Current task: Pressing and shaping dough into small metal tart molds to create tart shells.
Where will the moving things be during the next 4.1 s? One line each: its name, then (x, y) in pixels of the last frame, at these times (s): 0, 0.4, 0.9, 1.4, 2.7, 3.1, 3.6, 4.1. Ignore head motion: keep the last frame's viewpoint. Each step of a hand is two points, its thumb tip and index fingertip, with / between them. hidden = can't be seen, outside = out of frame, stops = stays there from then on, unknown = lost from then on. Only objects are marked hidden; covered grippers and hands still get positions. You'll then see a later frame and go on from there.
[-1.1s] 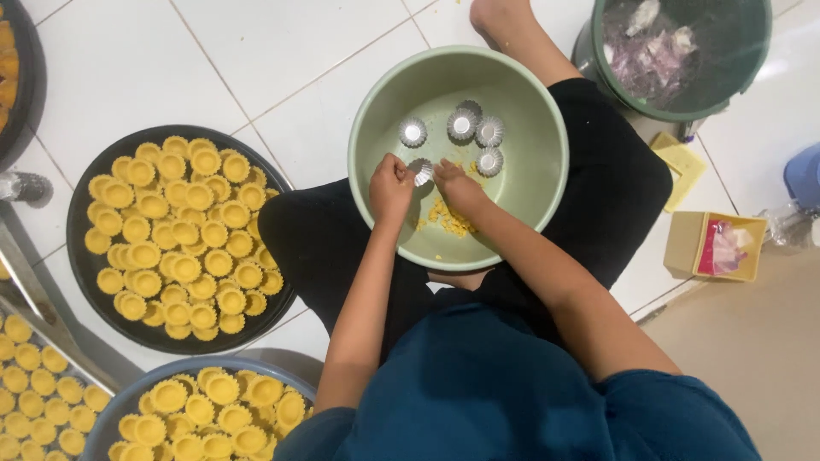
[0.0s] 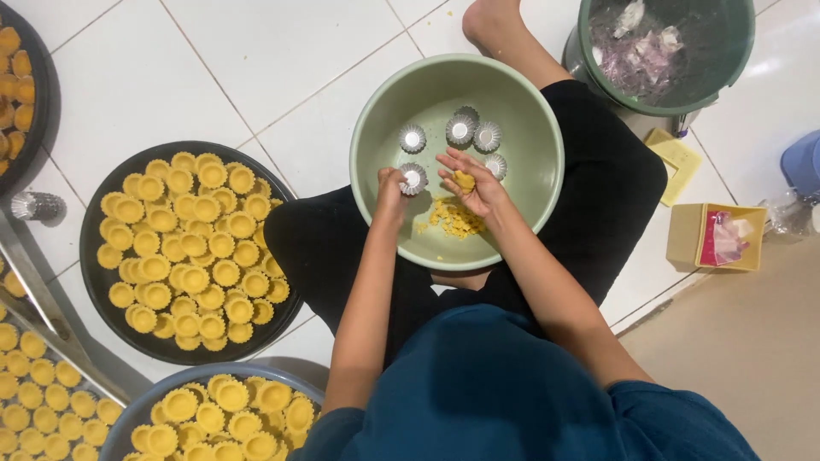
fluted metal tart mold: (411, 178) (424, 192) (432, 193) (443, 194) stops
lump of yellow dough: (464, 181) (464, 175) (453, 184) (443, 193) stops
left hand: (403, 173)/(398, 170) (409, 179)/(423, 174) (411, 176)/(428, 179) (451, 186)/(443, 177) (443, 194)/(434, 195) (441, 195)/(432, 198) stops
right hand: (460, 161)/(454, 156) (461, 155)/(458, 160) (424, 205)/(412, 176) (444, 197)/(450, 187) (447, 198)/(444, 188) (448, 201)/(443, 183) (447, 205)/(446, 173) (445, 203)/(445, 175)

